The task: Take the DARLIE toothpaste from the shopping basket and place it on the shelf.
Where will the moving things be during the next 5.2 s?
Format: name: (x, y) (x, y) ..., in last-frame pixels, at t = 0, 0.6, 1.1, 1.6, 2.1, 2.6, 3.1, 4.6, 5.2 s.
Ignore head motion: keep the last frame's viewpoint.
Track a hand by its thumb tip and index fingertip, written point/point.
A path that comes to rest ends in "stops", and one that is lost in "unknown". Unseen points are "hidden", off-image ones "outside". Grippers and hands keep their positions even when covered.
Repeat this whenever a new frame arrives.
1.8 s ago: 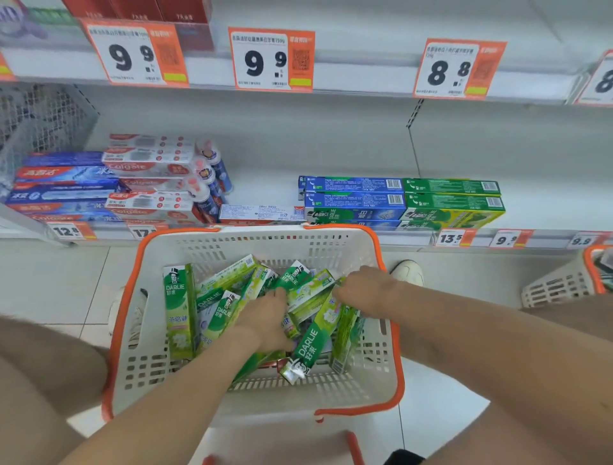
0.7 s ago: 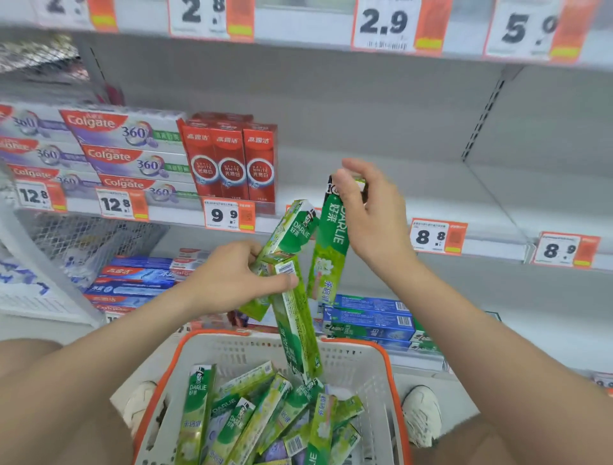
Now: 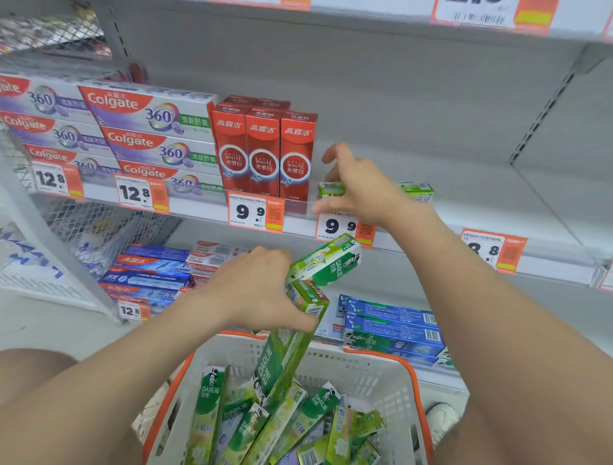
green DARLIE toothpaste box: (375, 195) (361, 200) (370, 205) stops
green DARLIE toothpaste box: (318, 268) (328, 256) (352, 245) (409, 255) (387, 277) (386, 303) (395, 285) (386, 337) (398, 318)
green DARLIE toothpaste box: (287, 345) (327, 338) (396, 327) (330, 325) (313, 309) (301, 290) (322, 293) (321, 321) (332, 241)
left hand: (313, 321)/(284, 289) (338, 303)/(312, 281) (366, 278)/(340, 241) (349, 248)/(334, 242) (317, 231)/(321, 232) (308, 220)/(276, 220) (289, 222)/(288, 245) (300, 289)/(310, 250) (355, 262)/(342, 232)
right hand: (308, 213)/(327, 165) (390, 198)/(376, 191) (364, 231)/(367, 222) (424, 217)/(399, 223) (377, 246)/(360, 255) (383, 263)/(363, 267) (343, 316)/(358, 262) (341, 313)/(330, 280) (354, 289)/(366, 281)

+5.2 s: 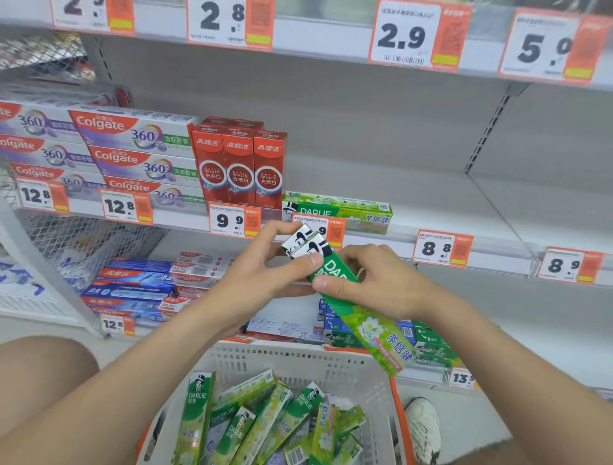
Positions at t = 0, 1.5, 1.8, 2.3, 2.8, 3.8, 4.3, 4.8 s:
green DARLIE toothpaste box: (359, 307) (327, 192) (334, 193) (335, 191) (327, 193) stops
green DARLIE toothpaste box: (299, 242) (317, 180) (326, 181) (332, 181) (321, 182) stops
green DARLIE toothpaste box: (323, 431) (323, 431) (323, 431) (323, 431) (323, 431) outside (292, 424) (304, 272)
green DARLIE toothpaste box: (194, 420) (194, 420) (194, 420) (194, 420) (194, 420) (224, 408) (235, 404) (294, 333)
left hand: (318, 258)/(308, 234) (304, 246)/(310, 203) (304, 246)/(311, 204) (306, 245)/(311, 205) (303, 256)/(305, 234) (218, 408)/(231, 382) (245, 382)/(248, 372) (271, 269)/(280, 271)
right hand: (315, 280)/(332, 277) (321, 181)/(333, 181) (339, 174)/(344, 170) (372, 190)/(372, 178) (348, 203)/(343, 197) (328, 451)/(302, 442) (305, 444)/(295, 403) (294, 282)/(304, 259)

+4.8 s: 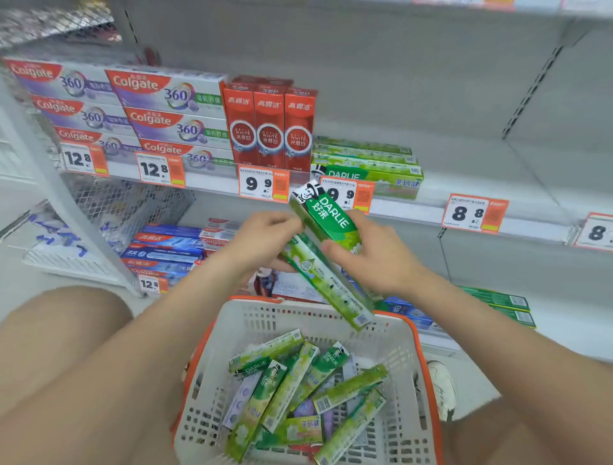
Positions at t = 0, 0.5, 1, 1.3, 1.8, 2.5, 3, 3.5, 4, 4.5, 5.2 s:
green DARLIE toothpaste box: (335, 230) (364, 203) (378, 180) (392, 143) (360, 128) (349, 131) hidden hidden hidden hidden hidden
green DARLIE toothpaste box: (328, 283) (348, 243) (360, 206) (359, 215) (341, 225) (360, 197) (373, 124) (363, 130) stops
green DARLIE toothpaste box: (290, 385) (290, 385) (290, 385) (290, 385) (290, 385) (290, 385) (290, 385) (290, 385) (290, 385) (290, 385) (308, 374)
green DARLIE toothpaste box: (266, 352) (266, 352) (266, 352) (266, 352) (266, 352) (266, 352) (266, 352) (266, 352) (266, 352) (266, 352) (295, 329)
left hand: (301, 228)/(309, 231) (313, 196)/(306, 222) (322, 167)/(337, 176) (349, 172)/(342, 183) (358, 195)/(352, 197) (325, 156)/(336, 169) (336, 190)/(336, 173) (326, 209)/(325, 214) (305, 296)/(303, 297) (321, 377)/(293, 340) (327, 377)/(309, 342)
right hand: (325, 240)/(333, 220) (352, 223)/(360, 187) (362, 217)/(369, 169) (395, 131)/(409, 144) (349, 129)/(352, 115) (347, 156)/(346, 163) (367, 112)/(373, 101) (354, 119)/(353, 109) (338, 273)/(336, 278) (338, 307)/(328, 308) (349, 295)/(346, 292)

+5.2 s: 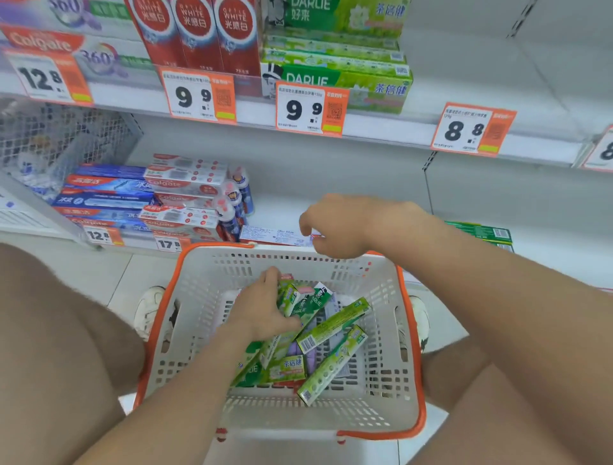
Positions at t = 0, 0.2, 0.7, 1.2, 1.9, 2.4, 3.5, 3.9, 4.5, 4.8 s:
green DARLIE toothpaste box: (278, 321) (288, 276) (322, 154) (330, 143) (333, 9) (343, 3) stops
green DARLIE toothpaste box: (262, 276) (270, 269) (292, 202) (279, 169) (254, 154) (257, 148) (346, 48) (341, 44) (340, 39) (340, 39)
green DARLIE toothpaste box: (246, 362) (246, 362) (246, 362) (246, 362) (246, 362) (246, 362) (246, 362) (246, 362) (246, 362) (261, 354)
left hand: (300, 322)/(280, 288) (297, 287)/(271, 255) (296, 114)/(272, 122) (258, 85)/(268, 106) (260, 60)/(254, 72) (276, 63)/(271, 73) (313, 129)/(309, 69) (308, 135)/(308, 93) (276, 308)/(277, 295) (280, 343)/(279, 321)
right hand: (319, 237)/(316, 234) (322, 249)/(315, 223) (290, 182)/(322, 140) (303, 112)/(299, 122) (348, 16)/outside (294, 32)/outside (403, 44)/(410, 31) (399, 52)/(396, 26) (335, 285)/(331, 286) (336, 270)/(329, 267)

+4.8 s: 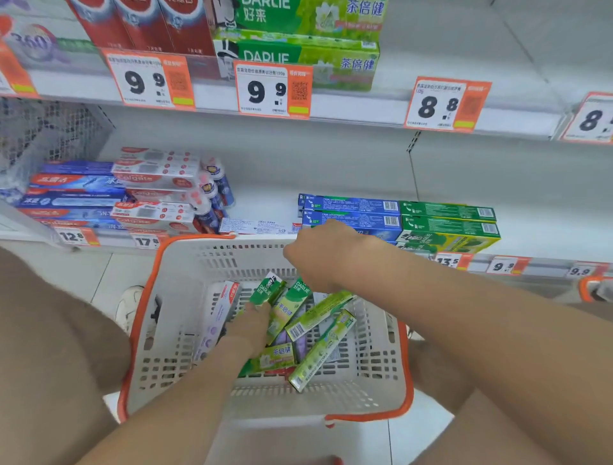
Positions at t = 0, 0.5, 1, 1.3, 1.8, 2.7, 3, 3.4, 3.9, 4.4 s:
green DARLIE toothpaste box: (268, 360) (227, 372) (294, 305) (323, 202) (302, 78) outside outside (314, 13) (303, 17) (303, 21)
green DARLIE toothpaste box: (238, 330) (258, 323) (277, 317) (300, 214) (269, 88) (183, 86) (200, 68) (263, 94) (266, 101) (264, 100)
left hand: (266, 335)/(264, 314) (278, 369)/(282, 339) (302, 286)/(281, 262) (303, 151)/(274, 144) (260, 63)/(276, 72) (201, 27)/(185, 40) (236, 34)/(211, 25) (285, 138)/(264, 102) (280, 142)/(260, 105) (279, 142)/(260, 104)
right hand: (312, 259)/(303, 257) (306, 261)/(307, 258) (324, 230)/(311, 227) (299, 253)/(299, 156) (254, 126)/(294, 71) outside outside (331, 17)/outside (354, 46)/(366, 18) (360, 51)/(386, 15)

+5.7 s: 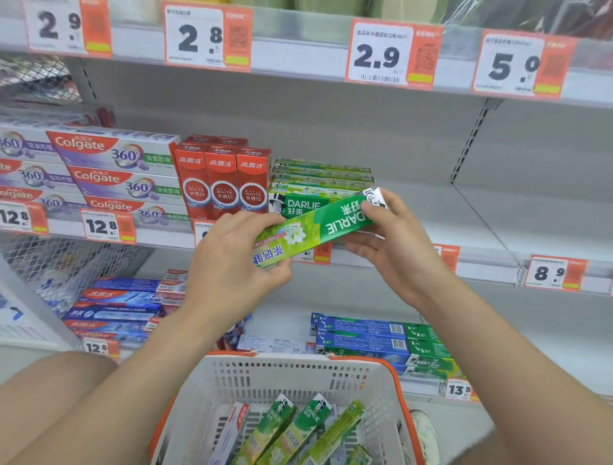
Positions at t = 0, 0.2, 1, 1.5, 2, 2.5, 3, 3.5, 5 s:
green DARLIE toothpaste box: (318, 227) (324, 219) (322, 151) (324, 155) stops
green DARLIE toothpaste box: (331, 434) (331, 434) (331, 434) (331, 434) (331, 434) (342, 432) (348, 423) (372, 275) (344, 163)
green DARLIE toothpaste box: (358, 456) (358, 456) (358, 456) (358, 456) (358, 456) outside outside (315, 376) (272, 264)
left hand: (284, 262)/(281, 222) (295, 262)/(284, 229) (305, 239)/(303, 192) (308, 239)/(303, 227) (325, 429)/(316, 434) outside/(318, 446) outside/(325, 447) (299, 347)/(312, 309) (298, 265)/(287, 255)
right hand: (361, 206)/(361, 193) (358, 201)/(355, 204) (335, 153)/(324, 133) (327, 176)/(317, 169) (364, 402)/(350, 404) (365, 398)/(355, 398) (367, 359)/(344, 353) (351, 271)/(346, 257) (305, 170)/(304, 127)

